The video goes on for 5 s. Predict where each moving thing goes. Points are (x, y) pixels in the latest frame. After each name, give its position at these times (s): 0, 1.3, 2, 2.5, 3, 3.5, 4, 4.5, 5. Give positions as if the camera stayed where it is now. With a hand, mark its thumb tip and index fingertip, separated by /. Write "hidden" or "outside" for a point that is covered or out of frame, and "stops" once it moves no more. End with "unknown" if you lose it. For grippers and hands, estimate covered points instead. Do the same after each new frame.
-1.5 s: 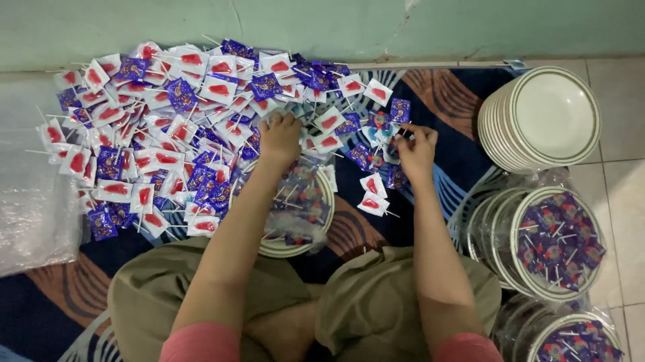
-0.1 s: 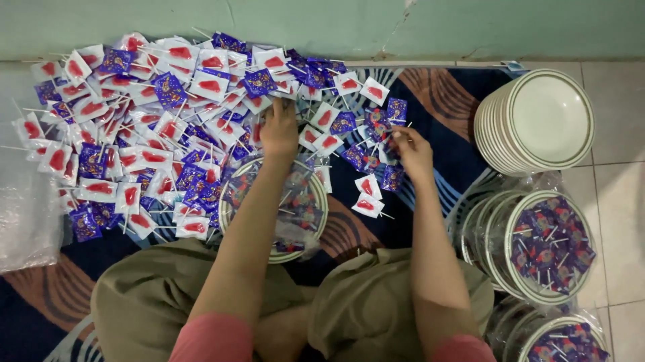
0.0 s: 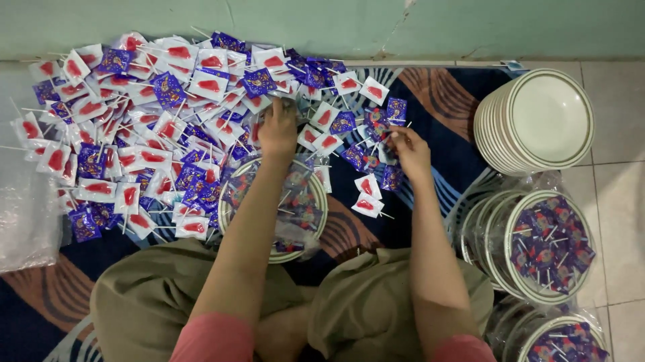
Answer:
left hand: (290, 120)/(289, 113) (334, 132)/(336, 134) (316, 129)/(315, 117) (296, 126)/(301, 119) (349, 141)/(352, 138) (299, 128)/(299, 102) (334, 143)/(329, 138) (318, 141)/(320, 134) (312, 122)/(303, 116)
right hand: (394, 134)/(391, 129) (386, 136)/(388, 130) (382, 143)/(394, 127) (395, 139)/(400, 130) (360, 136)/(357, 128) (401, 135)/(406, 125) (366, 135)/(374, 107) (400, 137)/(408, 124) (392, 135)/(389, 127)

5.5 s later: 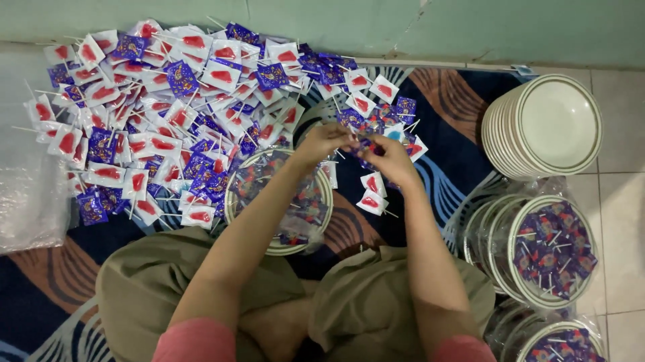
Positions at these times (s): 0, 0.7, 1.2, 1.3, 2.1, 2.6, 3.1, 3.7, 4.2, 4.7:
purple-wrapped lollipop: hidden hidden (395, 149) (395, 151) (340, 223) (322, 226) hidden hidden hidden hidden
left hand: (356, 140)/(355, 137) (341, 169)/(352, 150) (323, 137)/(323, 124) (315, 135)/(317, 125) (285, 245)/(291, 234) (262, 230)/(254, 214) (264, 237)/(255, 226) (265, 228)/(258, 217) (272, 223)/(260, 213) (271, 220)/(259, 216)
right hand: (357, 156)/(360, 141) (360, 159)/(375, 123) (382, 154)/(391, 134) (383, 152)/(393, 136) (350, 222)/(354, 208) (334, 235)/(337, 234) (293, 239)/(295, 222) (398, 177)/(396, 173) (394, 167)/(397, 166) (327, 241)/(328, 236)

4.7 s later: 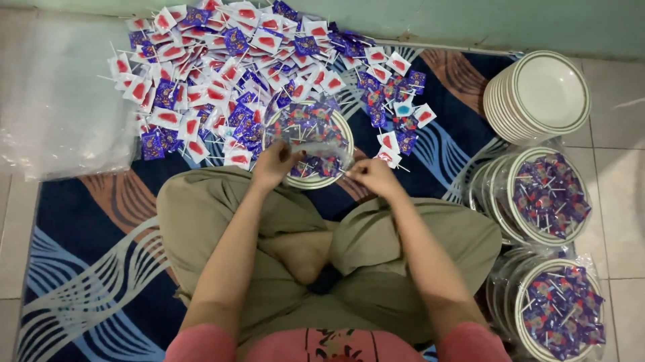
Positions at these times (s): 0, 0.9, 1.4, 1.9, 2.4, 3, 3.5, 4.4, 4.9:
purple-wrapped lollipop: hidden hidden (401, 108) (401, 118) (326, 179) (324, 165) hidden hidden hidden
left hand: (302, 155)/(291, 155) (304, 152)/(290, 152) (303, 149)/(293, 145) (312, 154)/(312, 148) (315, 186)/(317, 191) (317, 161)/(326, 169) (300, 162)/(306, 165) (298, 158)/(304, 160) (311, 165)/(308, 168)
right hand: (348, 174)/(349, 173) (369, 151)/(365, 150) (395, 121)/(405, 99) (393, 123)/(400, 117) (354, 168)/(354, 158) (372, 157)/(370, 149) (408, 126)/(406, 124) (403, 120)/(409, 105) (399, 127)/(408, 114)

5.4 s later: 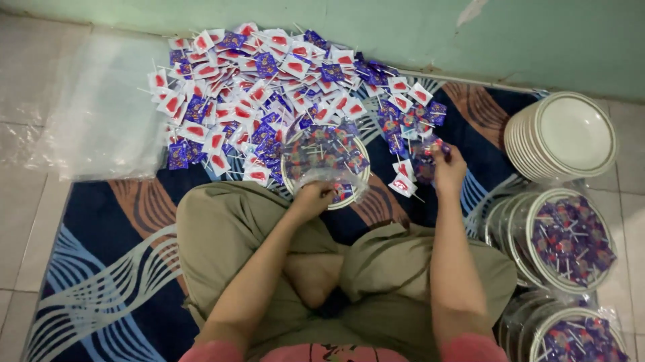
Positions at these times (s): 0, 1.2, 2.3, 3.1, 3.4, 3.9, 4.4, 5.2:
left hand: (333, 194)/(333, 193) (310, 196)/(314, 187) (332, 194)/(335, 183) (338, 190)/(330, 189) (336, 195)/(333, 190) (336, 202)/(341, 196) (331, 202)/(325, 182) (339, 191)/(327, 191)
right hand: (435, 145)/(441, 143) (396, 180)/(396, 174) (405, 145)/(413, 140) (405, 152)/(408, 152) (423, 170)/(420, 169) (357, 198)/(355, 196) (368, 190)/(363, 187) (419, 160)/(426, 146)

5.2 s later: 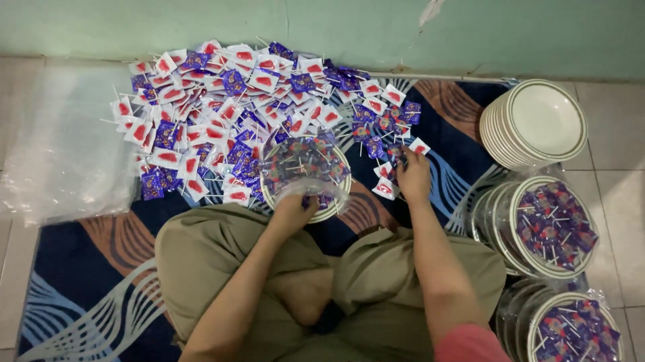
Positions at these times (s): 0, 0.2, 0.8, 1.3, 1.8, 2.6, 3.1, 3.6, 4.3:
purple-wrapped lollipop: hidden hidden (404, 178) (404, 178) (407, 176) (361, 215) (334, 212) (324, 214) hidden
left hand: (321, 205)/(309, 205) (319, 213)/(310, 207) (315, 203)/(313, 202) (306, 204)/(308, 201) (308, 201)/(303, 211) (321, 203)/(322, 207) (316, 204)/(317, 201) (321, 219)/(326, 199) (319, 202)/(315, 200)
right hand: (399, 162)/(404, 147) (389, 166)/(392, 152) (362, 208)/(361, 201) (363, 199)/(364, 190) (403, 181)/(417, 178) (361, 211)/(356, 190) (341, 218)/(338, 204) (332, 219)/(326, 210) (385, 164)/(386, 153)

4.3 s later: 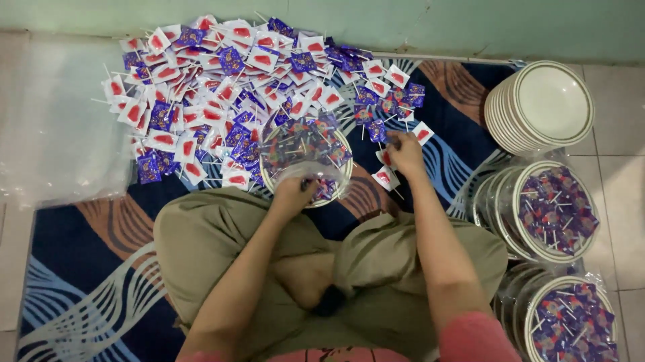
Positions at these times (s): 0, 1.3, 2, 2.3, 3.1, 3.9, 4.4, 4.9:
purple-wrapped lollipop: (392, 142) (329, 186) (323, 185) hidden hidden hidden hidden hidden
purple-wrapped lollipop: hidden hidden hidden hidden (394, 132) (349, 188) (331, 188) hidden
left hand: (319, 183)/(314, 182) (322, 183)/(315, 188) (317, 191)/(308, 191) (315, 189)/(311, 195) (318, 190)/(309, 196) (311, 189)/(307, 192) (323, 199)/(328, 178) (322, 197)/(323, 181)
right hand: (387, 145)/(387, 134) (339, 195)/(344, 192) (387, 148)/(388, 143) (403, 123)/(407, 111) (403, 142)/(406, 141) (372, 196)/(367, 193) (343, 184)/(346, 178) (396, 143)/(398, 138)

